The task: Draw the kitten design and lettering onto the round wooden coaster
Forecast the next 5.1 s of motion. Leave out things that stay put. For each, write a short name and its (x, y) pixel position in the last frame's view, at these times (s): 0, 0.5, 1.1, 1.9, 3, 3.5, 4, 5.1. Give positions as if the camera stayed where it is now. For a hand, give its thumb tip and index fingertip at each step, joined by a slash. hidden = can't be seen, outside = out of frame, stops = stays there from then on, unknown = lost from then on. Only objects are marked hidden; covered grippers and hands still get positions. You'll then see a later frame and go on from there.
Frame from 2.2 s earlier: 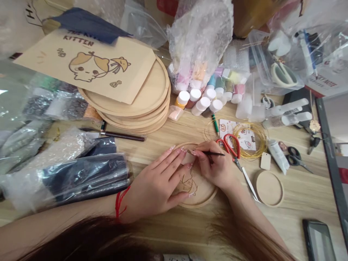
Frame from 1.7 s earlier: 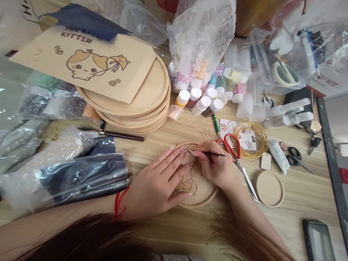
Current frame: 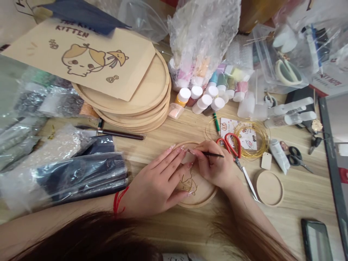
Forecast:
right hand: (195, 151)/(196, 156) (198, 149)/(196, 153) (197, 148)/(196, 153) (199, 148)/(199, 153) (197, 148)/(195, 140) (199, 145)/(200, 128) (198, 147)/(197, 134) (196, 150)/(195, 147)

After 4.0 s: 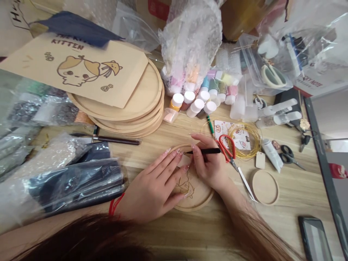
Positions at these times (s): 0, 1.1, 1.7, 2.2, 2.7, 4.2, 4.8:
left hand: (186, 193)/(187, 166) (187, 194)/(187, 166) (186, 194)/(187, 166) (186, 194)/(186, 167) (186, 194)/(187, 167) (188, 213)/(190, 166) (188, 211)/(191, 165)
right hand: (193, 149)/(191, 137) (192, 152)/(190, 150) (191, 152)/(190, 148) (191, 152)/(190, 150) (191, 151)/(189, 149) stops

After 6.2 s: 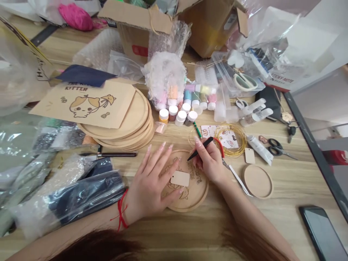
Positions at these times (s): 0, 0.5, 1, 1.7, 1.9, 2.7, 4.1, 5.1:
black tweezers: (200, 149) (202, 149) (195, 169) (194, 175) stops
red-handled scissors: (221, 153) (221, 153) (221, 153) (215, 152) (213, 149) (226, 153) (194, 156) (190, 157)
left hand: (180, 189)/(181, 161) (183, 186)/(181, 157) (172, 180)/(172, 152) (170, 192)/(175, 188) (170, 193)/(176, 190) (171, 195)/(177, 192) (176, 205)/(190, 186) (176, 205)/(190, 187)
right hand: (196, 139)/(196, 152) (200, 138)/(196, 153) (189, 171)/(196, 173) (216, 153)/(216, 144) (213, 153)/(214, 147) (223, 151)/(227, 155) (188, 156)/(189, 157) (184, 159)/(187, 161)

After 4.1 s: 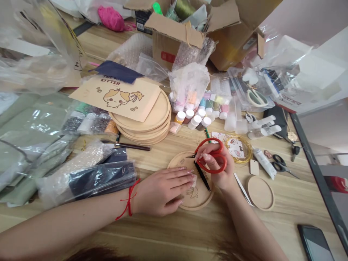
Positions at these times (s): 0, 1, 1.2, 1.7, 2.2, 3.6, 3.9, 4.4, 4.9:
right hand: (203, 155)/(203, 156) (198, 157)/(201, 160) (198, 158)/(201, 160) (197, 157)/(200, 160) (197, 158)/(200, 161) (204, 160)/(200, 160) (202, 163)/(201, 159) (202, 158)/(201, 161) (199, 155)/(197, 159)

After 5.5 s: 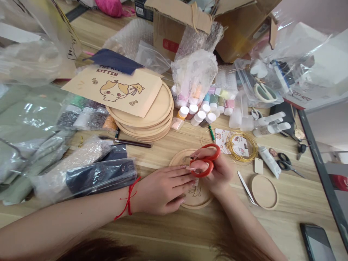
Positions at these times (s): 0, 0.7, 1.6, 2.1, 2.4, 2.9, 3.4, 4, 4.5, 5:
black tweezers: (205, 175) (205, 175) (205, 175) (204, 172) (208, 169) (209, 145) (208, 149) (204, 152) stops
red-handled scissors: (202, 159) (208, 156) (228, 145) stops
right hand: (192, 162)/(196, 160) (207, 155)/(203, 161) (219, 160)/(223, 165) (210, 176)/(206, 173) (211, 175)/(206, 169) (202, 145)/(203, 144) (202, 151)/(198, 153) (200, 154)/(195, 155) stops

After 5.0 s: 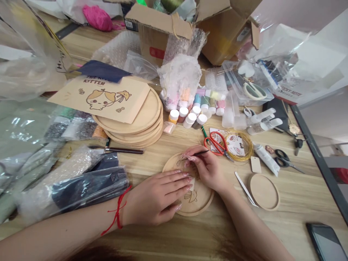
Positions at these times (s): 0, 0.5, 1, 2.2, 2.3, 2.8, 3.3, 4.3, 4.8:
black tweezers: (196, 154) (195, 154) (195, 155) (199, 151) (199, 151) (208, 146) (204, 147) (205, 149) (206, 154)
right hand: (193, 156)/(188, 157) (193, 156)/(188, 158) (190, 158)/(187, 158) (190, 153)/(191, 152) (190, 152)/(191, 150) (197, 145)/(200, 146) (194, 146)/(197, 148) (196, 150)/(196, 149) (201, 154)/(197, 158)

